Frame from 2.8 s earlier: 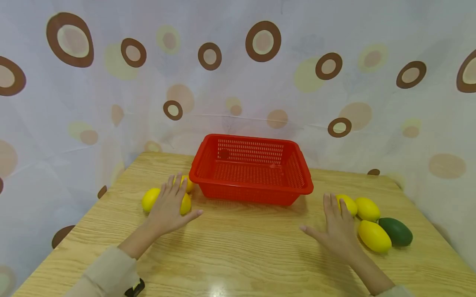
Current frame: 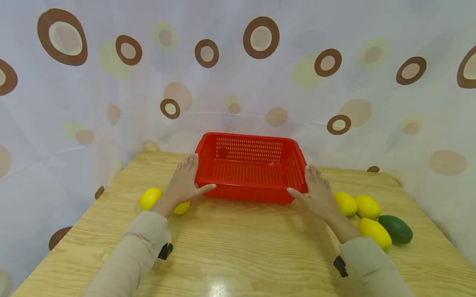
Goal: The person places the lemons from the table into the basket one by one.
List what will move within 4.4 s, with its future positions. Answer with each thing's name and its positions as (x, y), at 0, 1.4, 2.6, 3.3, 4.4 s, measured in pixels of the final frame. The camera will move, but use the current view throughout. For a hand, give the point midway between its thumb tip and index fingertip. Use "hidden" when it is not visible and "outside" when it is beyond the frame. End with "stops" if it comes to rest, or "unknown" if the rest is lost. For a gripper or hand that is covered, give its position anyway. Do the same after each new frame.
red plastic basket: (251, 168) (250, 167) (253, 167) (256, 168) (261, 170)
left hand: (213, 169) (214, 169) (218, 170) (222, 172) unknown

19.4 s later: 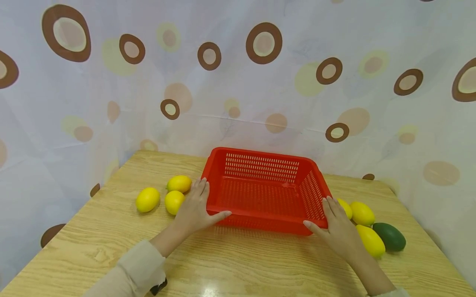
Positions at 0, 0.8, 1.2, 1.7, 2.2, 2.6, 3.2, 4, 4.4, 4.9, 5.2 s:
red plastic basket: (264, 191) (264, 193) (264, 193) (265, 194) (265, 194) (265, 194) (265, 196) (266, 198) stops

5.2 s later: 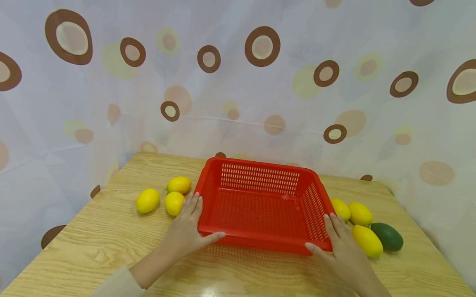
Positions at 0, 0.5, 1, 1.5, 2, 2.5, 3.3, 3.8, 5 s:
yellow lemon: (175, 204) (175, 204) (175, 204) (175, 204) (175, 204) (176, 202) (176, 202) (177, 201) (177, 185)
left hand: (219, 212) (210, 202) (188, 195) (187, 197) (188, 199) (188, 199) (188, 199) (187, 197) (189, 182)

